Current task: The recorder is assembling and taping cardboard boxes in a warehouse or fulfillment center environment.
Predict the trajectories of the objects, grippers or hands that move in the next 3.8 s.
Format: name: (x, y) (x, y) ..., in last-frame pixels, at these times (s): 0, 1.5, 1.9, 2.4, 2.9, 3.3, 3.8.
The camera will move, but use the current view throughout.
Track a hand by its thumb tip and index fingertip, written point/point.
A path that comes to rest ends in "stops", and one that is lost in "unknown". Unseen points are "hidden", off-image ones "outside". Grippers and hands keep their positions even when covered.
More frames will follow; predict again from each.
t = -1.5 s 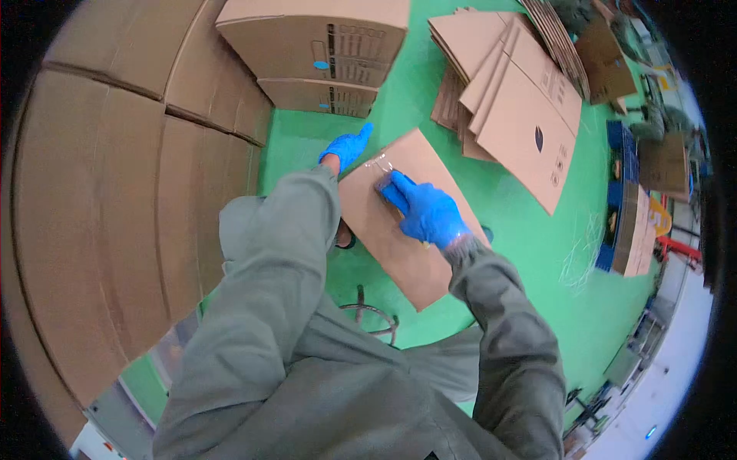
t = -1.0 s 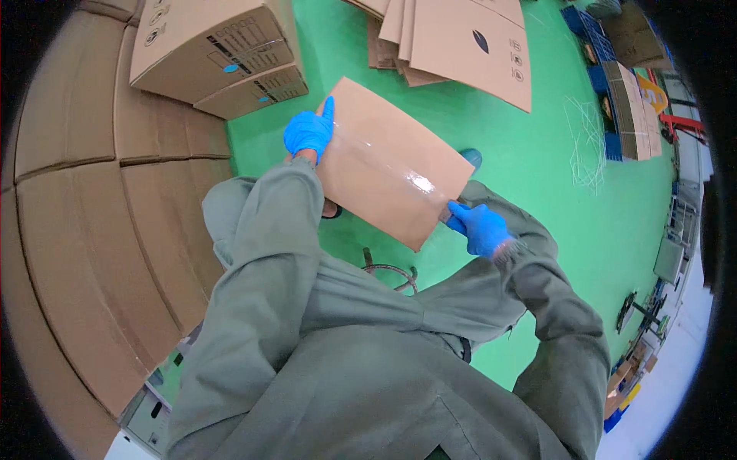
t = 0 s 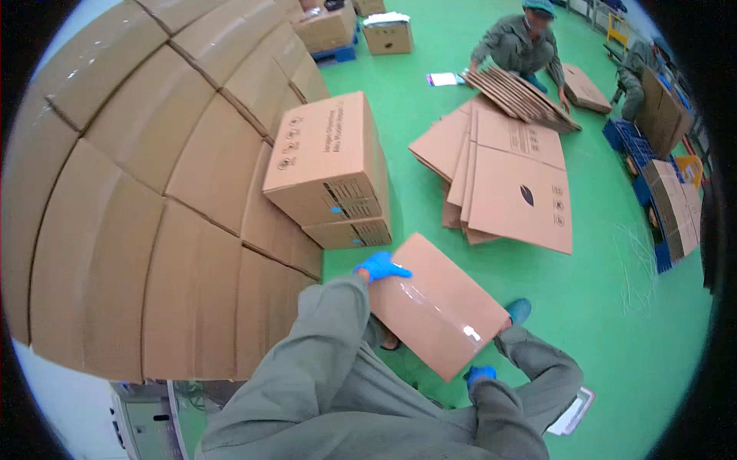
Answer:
blue tape dispenser: (471, 377) (458, 365) (459, 367) (459, 368) (454, 365) stops
cardboard box with leaf logo: (435, 305) (291, 130) (289, 117) (290, 114) (290, 122) stops
left hand: (411, 275)/(403, 264) (328, 142)/(257, 130) (318, 116)/(269, 96) (322, 106)/(270, 87) (457, 214)/(452, 225) (455, 206)/(443, 207) (475, 164)/(472, 170)
right hand: (468, 379)/(470, 368) (455, 371)/(459, 354) (458, 374)/(462, 352) (460, 381)/(463, 355) (454, 377)/(460, 349) (451, 379)/(458, 353) (449, 372)/(456, 350)

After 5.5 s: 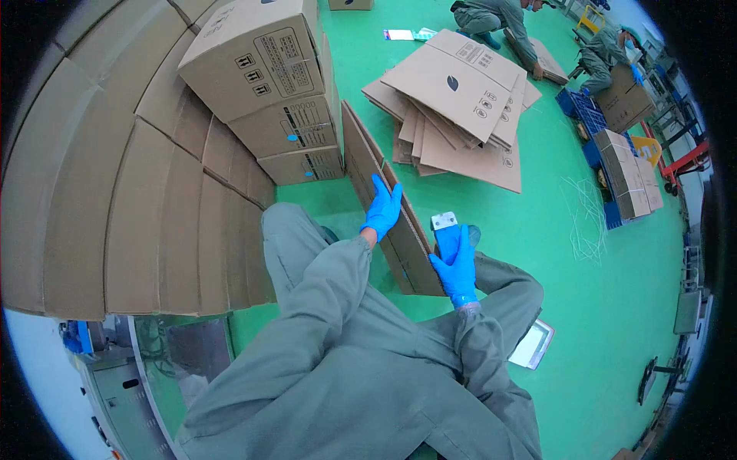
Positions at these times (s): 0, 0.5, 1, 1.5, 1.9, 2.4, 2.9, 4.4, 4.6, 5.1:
blue tape dispenser: (447, 235) (467, 178) (431, 204) (418, 193) (376, 228) (409, 204) (444, 208) (407, 231) (405, 227) (360, 203)
cardboard box with leaf logo: (391, 207) (411, 209) (398, 199) (392, 197) (395, 225) (393, 221) (379, 231) (379, 219) (378, 221) (371, 215)
left hand: (399, 189)/(369, 177) (402, 283)/(374, 252) (403, 282)/(368, 261) (341, 225)/(322, 203) (346, 228)/(295, 202) (395, 268)/(360, 219) (392, 263)/(358, 216) (416, 194)/(400, 206) (413, 194)/(400, 214) (326, 155)/(316, 167)
right hand: (431, 258)/(467, 226) (476, 202)/(490, 173) (427, 223)/(449, 198) (417, 215)/(433, 187) (384, 241)/(391, 217) (403, 214)/(424, 197) (444, 219)/(460, 198) (415, 250)/(415, 213) (416, 251)/(413, 214) (379, 221)/(367, 192)

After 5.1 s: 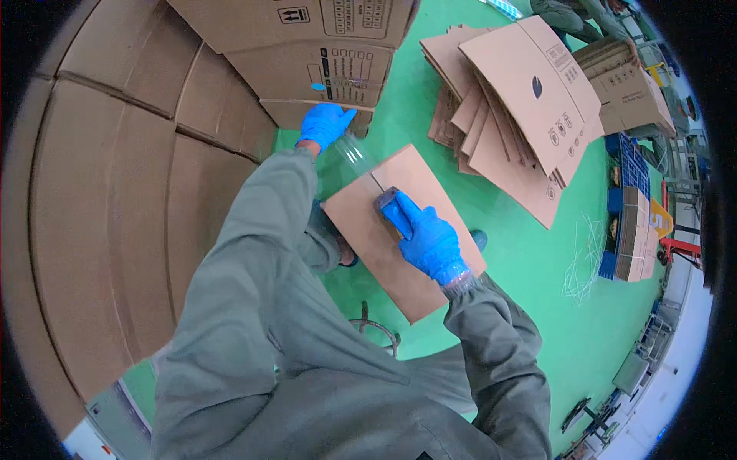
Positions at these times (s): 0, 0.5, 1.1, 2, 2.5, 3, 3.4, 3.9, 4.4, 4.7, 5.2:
blue tape dispenser: (393, 210) (390, 212) (451, 299) (414, 292) (400, 289) (400, 277) (401, 283) (399, 288) (401, 291) (404, 296) (402, 298)
cardboard box with leaf logo: (403, 233) (409, 235) (419, 237) (395, 211) (495, 228) hidden hidden hidden hidden hidden hidden
left hand: (357, 116)/(338, 126) (362, 158)/(350, 164) (389, 160)/(368, 178) (377, 171)/(365, 155) (524, 258)/(546, 200) unknown
right hand: (410, 241)/(406, 198) (405, 237)/(397, 197) (450, 312)/(450, 287) (420, 293)/(419, 288) (401, 305)/(400, 293) (398, 297)/(398, 270) (398, 296)/(404, 272) (396, 296)/(400, 274) (399, 299)/(403, 275) (402, 303)/(408, 278) (401, 307)/(407, 279)

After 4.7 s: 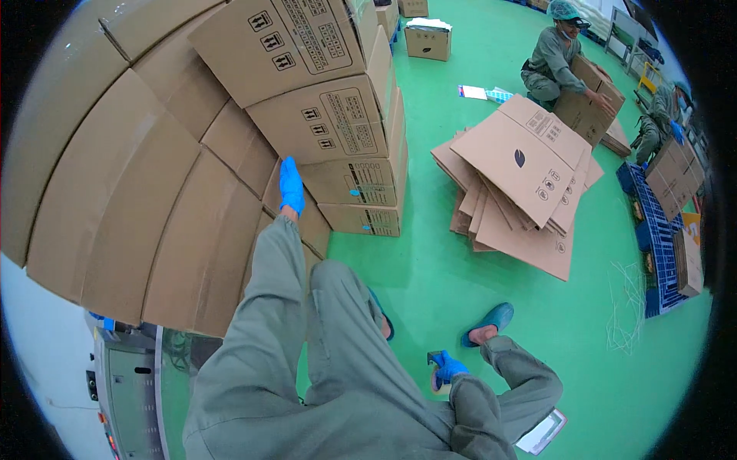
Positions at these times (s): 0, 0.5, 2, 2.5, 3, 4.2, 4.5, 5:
blue tape dispenser: (438, 369) (435, 370) (428, 361) (427, 358) (445, 345) (454, 313) (468, 334) (439, 321)
cardboard box with leaf logo: (523, 158) (523, 158) (523, 158) (522, 157) (511, 152) (432, 283) (420, 279) (419, 275)
left hand: (293, 155)/(285, 155) (295, 154)/(284, 157) (401, 136)/(394, 142) (502, 185)/(500, 195) (475, 151)/(477, 156) (439, 258)/(423, 246) (431, 260)/(411, 232) (434, 265)/(421, 238)
right hand: (435, 374)/(442, 354) (433, 378)/(440, 354) (429, 373)/(434, 355) (425, 366)/(433, 350) (443, 349)/(457, 331) (437, 327)/(474, 305) (454, 341)/(494, 324) (415, 335)/(460, 318)

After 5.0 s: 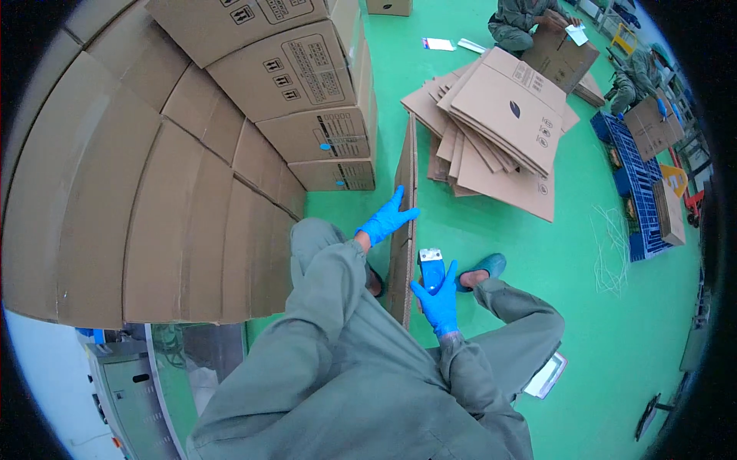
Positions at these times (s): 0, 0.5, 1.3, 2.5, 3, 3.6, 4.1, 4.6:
blue tape dispenser: (432, 269) (454, 264) (493, 276) (509, 204) (465, 246) (457, 249) (436, 253) (430, 247)
cardboard box with leaf logo: (404, 224) (402, 233) (437, 246) (416, 257) (415, 256) (412, 242) (412, 243) (407, 246)
left hand: (418, 212)/(401, 186) (411, 215)/(396, 179) (428, 319)/(401, 298) (416, 289)/(393, 237) (401, 267)/(397, 234) (430, 231)/(427, 204) (433, 213)/(424, 207) (436, 211)/(421, 220)
right hand: (410, 286)/(452, 264) (432, 286)/(473, 262) (484, 289)/(505, 265) (497, 219)/(514, 209) (464, 252)/(476, 240) (458, 269)/(477, 238) (442, 279)/(448, 242) (440, 273)/(438, 234)

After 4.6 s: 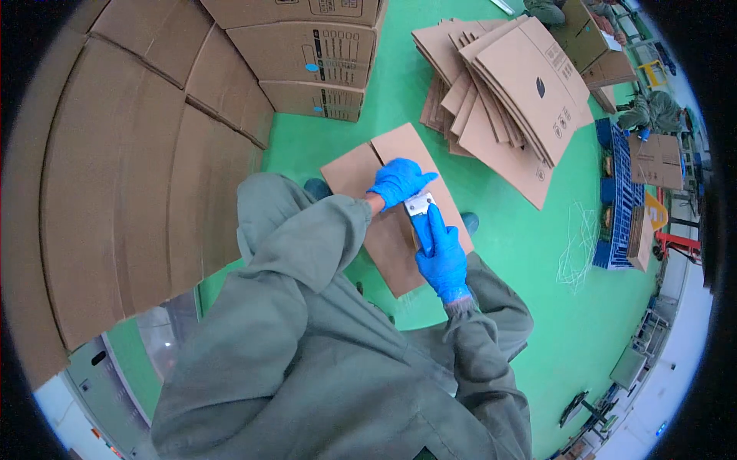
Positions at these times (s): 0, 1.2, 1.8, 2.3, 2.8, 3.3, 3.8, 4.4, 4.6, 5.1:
blue tape dispenser: (421, 216) (423, 246) (421, 267) (400, 279) (395, 266) (395, 259) (387, 254) (390, 260) (394, 271) (405, 283)
cardboard box with leaf logo: (395, 209) (407, 213) (400, 198) (404, 204) (698, 207) hidden hidden hidden hidden hidden
left hand: (435, 174)/(412, 177) (390, 137)/(363, 150) (373, 112)/(347, 125) (384, 167)/(377, 149) unknown
right hand: (426, 247)/(435, 205) (415, 248)/(415, 235) (425, 276)/(422, 253) (395, 288)/(402, 278) (394, 286)/(396, 264) (394, 276)/(395, 253) (384, 265)/(385, 244) (387, 271)/(386, 250) (390, 284)/(391, 261) (403, 286)/(413, 260)

